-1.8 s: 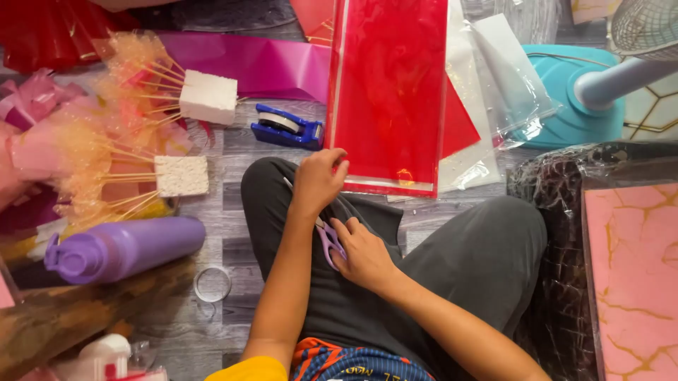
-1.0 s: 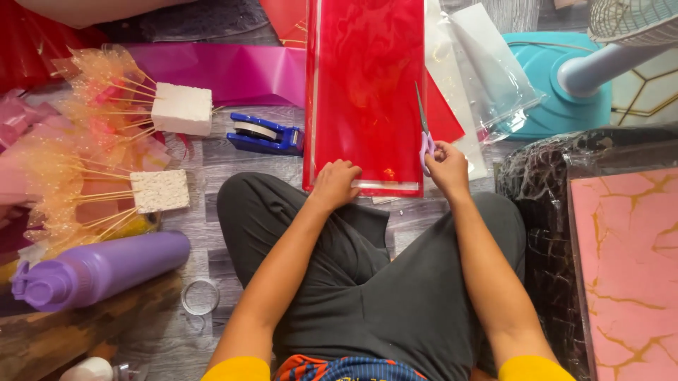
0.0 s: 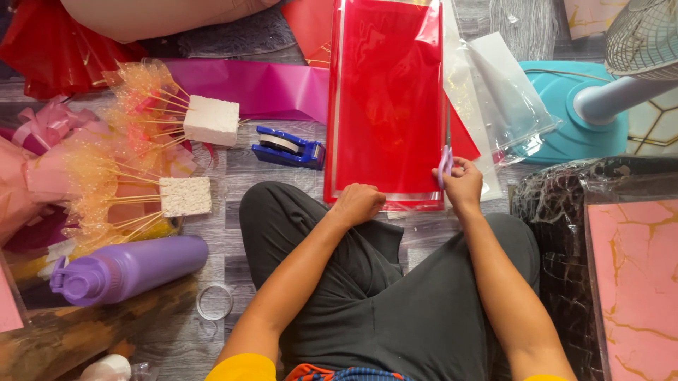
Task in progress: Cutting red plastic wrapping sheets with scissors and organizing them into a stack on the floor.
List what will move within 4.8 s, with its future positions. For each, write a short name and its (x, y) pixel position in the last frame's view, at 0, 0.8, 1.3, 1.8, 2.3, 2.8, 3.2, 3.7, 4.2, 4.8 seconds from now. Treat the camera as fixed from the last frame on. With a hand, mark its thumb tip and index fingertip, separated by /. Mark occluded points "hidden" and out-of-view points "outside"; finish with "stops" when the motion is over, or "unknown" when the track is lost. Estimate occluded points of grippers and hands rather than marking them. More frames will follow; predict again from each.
purple-handled scissors: (447, 147) (485, 127) (505, 127) (499, 63) (494, 51) (476, 97) (490, 94) (549, 32) (531, 30) (545, 37)
red plastic wrapping sheet with silver border: (388, 97) (400, 95) (413, 94) (403, 81) (401, 78) (394, 84) (403, 83) (439, 82) (445, 82) (446, 87)
clear pack of red wrapping sheets: (386, 111) (402, 199) (408, 198) (389, 186) (393, 185) (371, 192) (382, 192) (384, 115) (375, 117) (384, 114)
left hand: (379, 208)/(380, 205) (391, 216)/(406, 203) (381, 223)/(399, 204) (384, 226)/(400, 207) (384, 219)/(394, 182) (422, 174)/(416, 168) (418, 183)/(414, 182) (404, 195)/(402, 195) (406, 243)/(395, 214) (363, 209)/(369, 212)
right hand: (430, 170)/(448, 161) (459, 145)/(473, 142) (486, 138)/(484, 133) (465, 89)/(475, 86) (455, 81)/(472, 72) (444, 109)/(455, 112) (460, 105)/(467, 106) (516, 42)/(515, 38) (507, 32)/(493, 28) (520, 40)/(510, 28)

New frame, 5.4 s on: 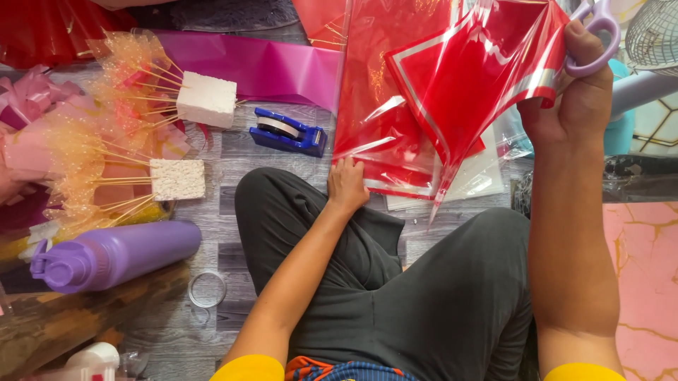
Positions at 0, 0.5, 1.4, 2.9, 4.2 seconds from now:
purple-handled scissors: (595, 19) (592, 22) (604, 28) (621, 12) (475, 116)
red plastic wrapping sheet with silver border: (482, 79) (474, 84) (480, 88) (491, 73) (393, 71)
clear pack of red wrapping sheets: (390, 95) (388, 93) (385, 92) (419, 189) (419, 189)
left hand: (363, 185)/(361, 171) (362, 180)/(366, 174) (339, 159)/(342, 153) (374, 138)/(427, 170) (357, 113)/(339, 90)
right hand: (567, 28)/(542, 14) (562, 38)/(540, 25) (575, 43)/(551, 28) outside (455, 137)/(470, 132)

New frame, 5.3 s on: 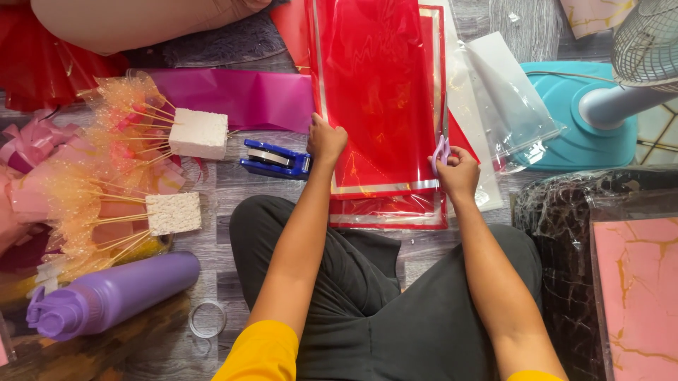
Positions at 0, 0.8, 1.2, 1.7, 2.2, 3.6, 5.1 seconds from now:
purple-handled scissors: (443, 138) (445, 129) (465, 168) (455, 236) (454, 235) (454, 208) (447, 198)
red plastic wrapping sheet with silver border: (375, 90) (374, 91) (376, 97) (375, 101) stops
left hand: (337, 128)/(313, 114) (405, 188)/(417, 150) (400, 189)/(419, 159) (400, 187)/(417, 159) (400, 186)/(416, 159) (411, 185)/(429, 159) (419, 186)/(432, 164)
right hand: (429, 158)/(445, 147) (428, 147)/(442, 141) (450, 199)/(474, 183) (449, 270)/(479, 249) (448, 270)/(476, 251) (448, 241)/(477, 219) (443, 230)/(464, 218)

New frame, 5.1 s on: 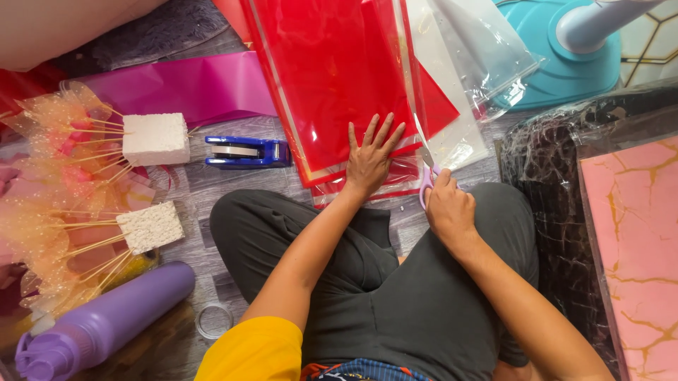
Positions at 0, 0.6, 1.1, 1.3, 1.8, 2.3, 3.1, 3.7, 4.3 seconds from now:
purple-handled scissors: (427, 159) (422, 139) (411, 109) (404, 91) (387, 48) outside outside (411, 60) (427, 143)
red plastic wrapping sheet with silver border: (334, 72) (332, 75) (323, 76) (320, 75) (315, 68) (314, 60) (315, 47) (315, 49) (301, 60)
left hand: (396, 151)/(405, 126) (397, 150)/(404, 125) (397, 149)/(401, 123) (396, 150)/(401, 123) (395, 149)/(398, 122) (389, 145)/(397, 121) (380, 150)/(396, 120) (379, 145)/(392, 113) (350, 118)/(359, 129)
right hand: (427, 192)/(447, 176) (420, 170)/(441, 152) (418, 144)/(433, 122) (420, 126)/(427, 107) (412, 87)/(414, 72) (380, 53)/(395, 25) outside (424, 96)/(440, 90) (421, 158)/(442, 139)

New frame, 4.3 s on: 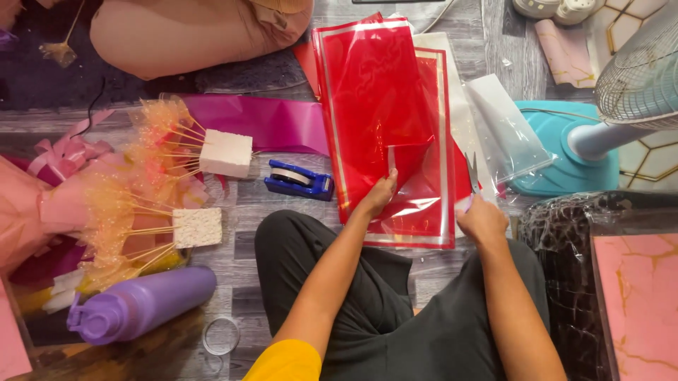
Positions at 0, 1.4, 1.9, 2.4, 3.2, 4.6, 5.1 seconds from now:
purple-handled scissors: (475, 190) (499, 195) stops
red plastic wrapping sheet with silver border: (373, 114) (394, 126) (398, 139) (387, 136) (381, 143) stops
left hand: (407, 164)/(406, 177) (478, 168)/(434, 156) (385, 198)/(383, 202) (371, 196)/(375, 197) (370, 198)/(376, 199) (364, 195)/(368, 197) (364, 195)/(368, 198)
right hand: (454, 211)/(473, 199) (433, 208)/(424, 200) (447, 208)/(447, 207) (448, 197)/(450, 208) (467, 191)/(475, 189) (466, 195)/(471, 192) (461, 190)/(464, 191)

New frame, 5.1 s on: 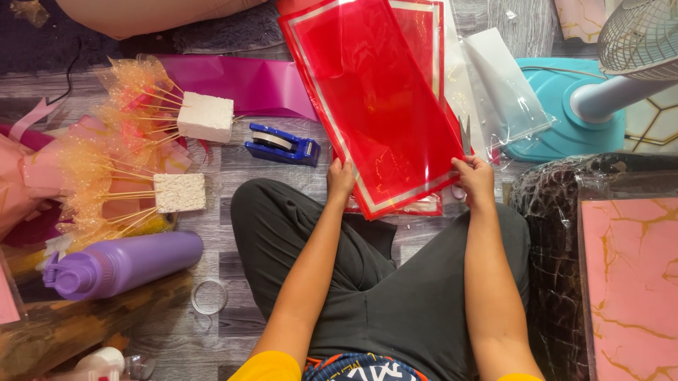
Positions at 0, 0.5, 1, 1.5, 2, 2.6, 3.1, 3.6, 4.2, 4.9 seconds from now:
left hand: (349, 159)/(354, 162) (347, 159)/(352, 165) (347, 159)/(352, 166) (347, 159)/(352, 166) (348, 159)/(352, 166) (353, 161)/(348, 161) (422, 145)/(415, 147) (423, 144)/(429, 131) (421, 146)/(420, 148) (421, 155)/(429, 149)
right hand: (451, 157)/(455, 158) (445, 151)/(449, 149) (429, 161)/(440, 155) (424, 159)/(432, 160) (432, 156)/(436, 157) (456, 154)/(462, 153) (453, 150)/(457, 149) (452, 157)/(458, 143) (442, 152)/(447, 147) (444, 154)/(445, 152)

